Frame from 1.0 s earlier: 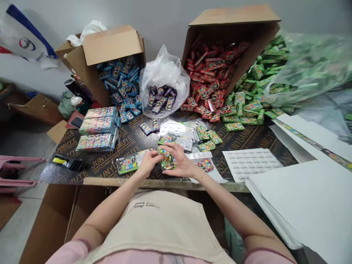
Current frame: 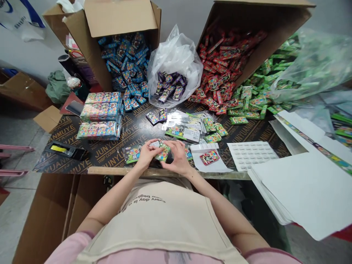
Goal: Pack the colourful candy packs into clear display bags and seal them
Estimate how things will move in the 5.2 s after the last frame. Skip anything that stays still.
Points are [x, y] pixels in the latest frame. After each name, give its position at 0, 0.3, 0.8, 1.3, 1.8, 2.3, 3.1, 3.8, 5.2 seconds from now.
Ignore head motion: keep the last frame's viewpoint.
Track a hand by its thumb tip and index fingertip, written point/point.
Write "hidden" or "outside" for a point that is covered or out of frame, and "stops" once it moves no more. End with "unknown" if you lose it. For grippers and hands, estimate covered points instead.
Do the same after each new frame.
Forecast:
clear display bag with printed card: [139, 153] [146, 150] [146, 151] [146, 152] [148, 151] [149, 154] [155, 152] [163, 151] [164, 154]
green candy pack: [162, 152] [175, 145] [172, 149] [172, 150] [174, 148] [175, 152] [171, 148] [164, 137] hidden
left hand: [163, 148]/[158, 140] [152, 159]/[153, 137] [151, 161]/[152, 136] [151, 163]/[151, 136] [152, 161]/[152, 135] [152, 164]/[153, 138] [159, 161]/[155, 133] [157, 134]/[157, 137] [169, 142]/[168, 142]
right hand: [163, 160]/[164, 140] [174, 151]/[175, 135] [174, 159]/[170, 140] [172, 160]/[169, 137] [167, 158]/[171, 133] [167, 161]/[169, 140] [167, 165]/[167, 137] [169, 133]/[173, 128] [177, 143]/[172, 138]

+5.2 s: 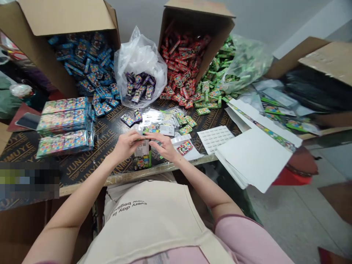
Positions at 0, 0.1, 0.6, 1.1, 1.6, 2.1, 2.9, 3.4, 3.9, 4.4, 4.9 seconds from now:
clear display bag with printed card: [142, 154] [144, 154] [144, 154] [140, 153] [138, 154] [138, 154] [135, 155] [138, 152] [135, 149] [128, 149] [146, 147]
left hand: [143, 141]/[143, 142] [143, 141]/[146, 143] [141, 141]/[141, 142] [137, 140]/[139, 141] [137, 141]/[138, 142] [137, 142]/[137, 142] [137, 142]/[135, 144] [132, 142]/[134, 134] [125, 136]/[123, 133] [133, 162]/[140, 150] [141, 140]/[142, 130]
right hand: [151, 141]/[146, 137] [163, 136]/[159, 129] [177, 139]/[176, 141] [179, 139]/[176, 140] [180, 138]/[177, 141] [179, 137]/[178, 139] [132, 139]/[139, 139] [170, 128]/[170, 126] [183, 137]/[181, 138] [183, 137]/[180, 139] [154, 133]/[155, 123]

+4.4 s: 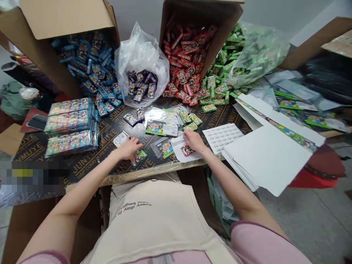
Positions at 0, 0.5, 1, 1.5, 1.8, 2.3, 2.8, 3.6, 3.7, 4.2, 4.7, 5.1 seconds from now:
clear display bag with printed card: [129, 148] [147, 147] [142, 153] [144, 155] [144, 156] [142, 156] [142, 153] [64, 139] stops
clear display bag with printed card: [163, 148] [163, 148] [163, 148] [163, 148] [163, 148] [163, 148] [163, 148] [161, 151] [155, 149] [125, 145] [131, 152] [133, 157]
left hand: [135, 161]/[141, 149] [141, 140]/[142, 129] [143, 141]/[144, 139] [142, 148]/[145, 147] [141, 147]/[144, 148] [142, 148]/[138, 150] [138, 151]/[137, 146] [88, 145]/[85, 138] [100, 147]/[96, 138] [121, 138]/[144, 137] [136, 151]/[144, 144] [141, 152]/[144, 152]
right hand: [185, 136]/[183, 138] [153, 132]/[155, 123] [147, 137]/[147, 132] [151, 144]/[148, 137] [153, 134]/[153, 132] [137, 143]/[143, 144] [146, 132]/[147, 127] [157, 146]/[155, 144] [149, 141]/[152, 140] [141, 118]/[147, 111] [139, 148]/[143, 142] [139, 144]/[136, 138]

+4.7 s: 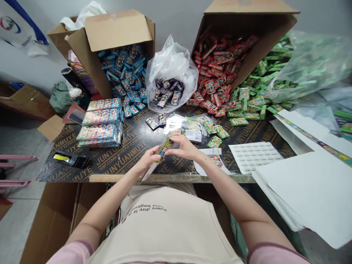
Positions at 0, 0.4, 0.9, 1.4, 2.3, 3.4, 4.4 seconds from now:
clear display bag with printed card: [158, 156] [159, 161] [159, 156] [160, 150] [166, 156] [147, 156] [141, 160]
left hand: [161, 156]/[167, 149] [165, 158]/[167, 157] [161, 150]/[155, 157] [156, 146]/[154, 149] [164, 147]/[163, 145] [133, 150]/[132, 143] [149, 168]/[157, 150]
right hand: [163, 153]/[166, 147] [164, 149]/[160, 142] [163, 145]/[163, 145] [162, 157]/[161, 154] [174, 141]/[172, 140] [138, 132]/[134, 126] [165, 143]/[165, 137]

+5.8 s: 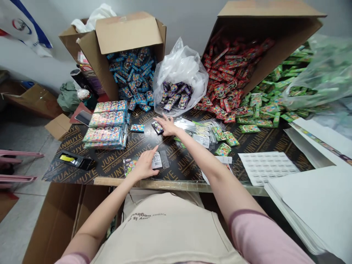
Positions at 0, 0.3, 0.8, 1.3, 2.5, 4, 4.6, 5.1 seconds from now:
clear display bag with printed card: [146, 162] [135, 160] [151, 160] [155, 158] [153, 164] [149, 166] stops
purple candy pack: [158, 127] [159, 140] [171, 157] [170, 153] hidden hidden hidden hidden
red candy pack: hidden hidden hidden hidden [191, 132] [170, 156] [178, 153] [172, 166]
left hand: [156, 169]/[157, 145] [150, 163]/[144, 139] [161, 167]/[158, 140] [166, 166]/[161, 139] [171, 169]/[169, 147] [176, 159]/[180, 160] [170, 157]/[173, 157] [177, 166]/[175, 164]
right hand: [163, 134]/[154, 120] [159, 149]/[155, 134] [172, 168]/[168, 151] [173, 167]/[172, 146] [194, 129]/[194, 123] [168, 169]/[170, 144] [181, 165]/[182, 140] [175, 177]/[172, 154]

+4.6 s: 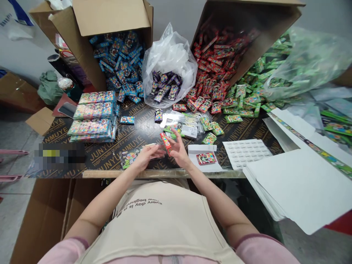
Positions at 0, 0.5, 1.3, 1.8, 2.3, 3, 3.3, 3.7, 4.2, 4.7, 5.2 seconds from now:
clear display bag with printed card: [139, 155] [139, 155] [146, 153] [144, 154] [145, 154] [141, 155] [143, 154] [149, 142] [159, 153] [161, 155] [162, 155]
red candy pack: [166, 142] [161, 155] [164, 151] hidden hidden hidden hidden hidden hidden hidden hidden
green candy pack: [210, 139] [210, 139] [210, 139] [210, 139] [195, 142] [170, 148] [166, 146] [159, 133] [161, 137] hidden hidden
left hand: [159, 146]/[163, 147] [165, 154]/[164, 153] [151, 162]/[151, 138] [150, 159]/[151, 139] [158, 151]/[157, 142] [160, 158]/[156, 146] [148, 162]/[148, 139] [154, 152]/[146, 131] [151, 135]/[155, 139] [159, 137]/[157, 137] [160, 139]/[158, 141]
right hand: [168, 153]/[170, 130] [163, 166]/[160, 144] [164, 161]/[162, 140] [205, 138]/[210, 126] unknown

